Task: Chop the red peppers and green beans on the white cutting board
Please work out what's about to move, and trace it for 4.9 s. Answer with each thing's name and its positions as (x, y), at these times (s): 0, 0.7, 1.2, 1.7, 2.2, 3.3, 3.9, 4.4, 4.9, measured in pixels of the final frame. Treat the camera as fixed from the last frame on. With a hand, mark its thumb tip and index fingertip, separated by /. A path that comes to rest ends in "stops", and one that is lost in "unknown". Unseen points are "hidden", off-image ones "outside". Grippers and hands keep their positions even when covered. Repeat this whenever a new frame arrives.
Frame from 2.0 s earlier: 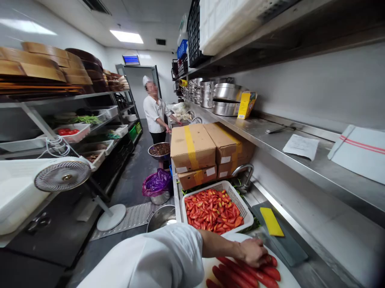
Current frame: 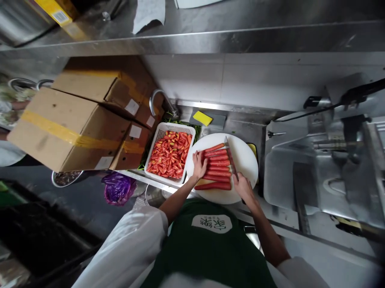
steel cleaver: (232, 160) (229, 157) (229, 152) (225, 150) (224, 154) (229, 150) (230, 152) (228, 149) (226, 145)
left hand: (205, 159)/(201, 152) (220, 158)/(216, 147) (221, 151)/(215, 141) (222, 164)/(216, 148) (220, 164)/(214, 149) (223, 164)/(218, 145) stops
right hand: (234, 175)/(234, 177) (231, 175)/(232, 175) (233, 165)/(235, 166) (231, 164)/(231, 164) (230, 169)/(231, 170) (234, 165)/(235, 165) (237, 165)/(239, 166) (235, 163)/(236, 164) (233, 160)/(234, 161)

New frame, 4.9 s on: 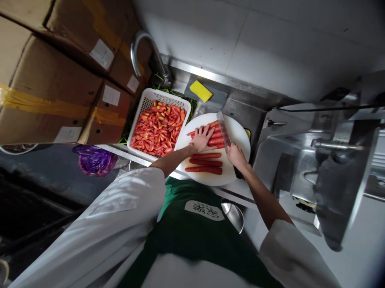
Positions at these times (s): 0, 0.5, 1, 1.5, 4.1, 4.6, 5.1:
steel cleaver: (224, 130) (223, 128) (223, 129) (244, 139) hidden hidden (223, 147)
bunch of red carrots: (211, 136) (210, 135) (210, 135) (201, 139) stops
handful of carrot ends: hidden hidden hidden (225, 133) hidden (15, 188) hidden
left hand: (216, 148)/(214, 128) (217, 148)/(214, 128) (216, 149)/(213, 128) (210, 141)/(209, 127) unknown
right hand: (228, 147)/(229, 148) (227, 145)/(227, 147) (225, 142)/(225, 144) (244, 155)/(244, 156) unknown

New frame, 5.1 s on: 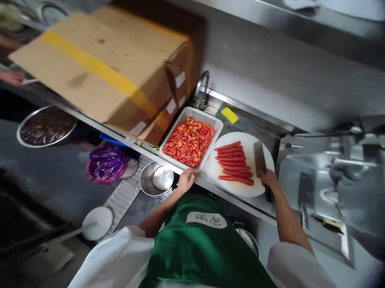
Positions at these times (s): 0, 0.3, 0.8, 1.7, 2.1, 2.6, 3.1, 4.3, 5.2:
steel cleaver: (260, 160) (262, 158) (262, 159) (260, 182) (259, 183) (251, 174) (280, 179) (275, 181) hidden
bunch of red carrots: (231, 154) (233, 156) (233, 152) (238, 144) stops
left hand: (195, 176)/(198, 176) (235, 161)/(233, 150) (237, 164)/(237, 145) (246, 184)/(244, 174) (247, 184)/(244, 175) (247, 184)/(244, 175) (257, 177)/(254, 168) (262, 184)/(266, 183) unknown
right hand: (258, 170)/(261, 172) (263, 173)/(261, 174) (266, 174)/(266, 172) (267, 203)/(266, 202) (268, 204)/(267, 204) (258, 192)/(257, 192) (282, 198)/(282, 199) (276, 198)/(275, 198) unknown

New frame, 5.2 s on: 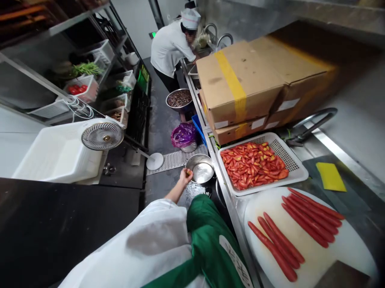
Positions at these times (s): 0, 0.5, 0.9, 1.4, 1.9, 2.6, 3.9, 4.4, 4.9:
steel cleaver: hidden hidden (332, 285) outside outside (297, 272) (288, 249) (275, 237) (284, 251)
long red carrot: (273, 251) (273, 251) (271, 248) (286, 240) (273, 235) (271, 237) (256, 235) (253, 232) (260, 236)
long red carrot: (279, 242) (279, 242) (276, 243) (303, 240) stops
long red carrot: (285, 238) (285, 238) (283, 237) (306, 234) stops

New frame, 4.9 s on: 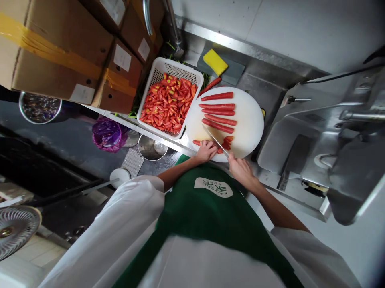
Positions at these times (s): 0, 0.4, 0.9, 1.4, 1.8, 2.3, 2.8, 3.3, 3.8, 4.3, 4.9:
steel cleaver: (217, 142) (213, 138) (218, 134) (210, 133) (207, 134) (210, 137) (205, 137) (215, 135) (207, 137) (212, 136) (202, 133)
left hand: (217, 150)/(216, 149) (215, 155)/(217, 152) (210, 151)/(215, 147) (213, 152)/(215, 151) (211, 153)/(213, 151) (210, 153)/(210, 148) (211, 153)/(213, 150) (212, 149)/(213, 146) (210, 152)/(212, 149) (210, 150)/(213, 148) (208, 153)/(210, 151)
right hand: (230, 159)/(230, 153) (225, 155)/(226, 150) (227, 151)/(230, 149) (222, 151)/(223, 149) (218, 151)/(220, 148) (220, 152)/(222, 150) (218, 154)/(219, 151) (226, 154)/(229, 152) (218, 152)/(219, 150) (222, 153)/(225, 151) (214, 152)/(216, 150)

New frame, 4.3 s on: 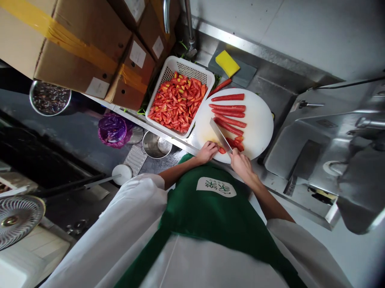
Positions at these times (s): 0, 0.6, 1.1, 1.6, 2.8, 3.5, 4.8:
steel cleaver: (221, 137) (211, 134) (213, 137) (210, 138) (214, 150) (223, 138) (211, 136)
long red carrot: (229, 127) (229, 127) (229, 127) (229, 127) (229, 127) (213, 140) (206, 144)
left hand: (218, 151)/(220, 149) (216, 154)/(217, 152) (217, 154)/(219, 152) (214, 154)/(217, 153) (232, 126)/(235, 128) (216, 148)/(219, 144) (212, 154)/(215, 152)
right hand: (231, 155)/(233, 153) (222, 153)/(224, 151) (224, 155)/(226, 154) (221, 156)/(222, 155) (222, 158)/(223, 157) (231, 157)/(232, 156) (220, 155)/(221, 154)

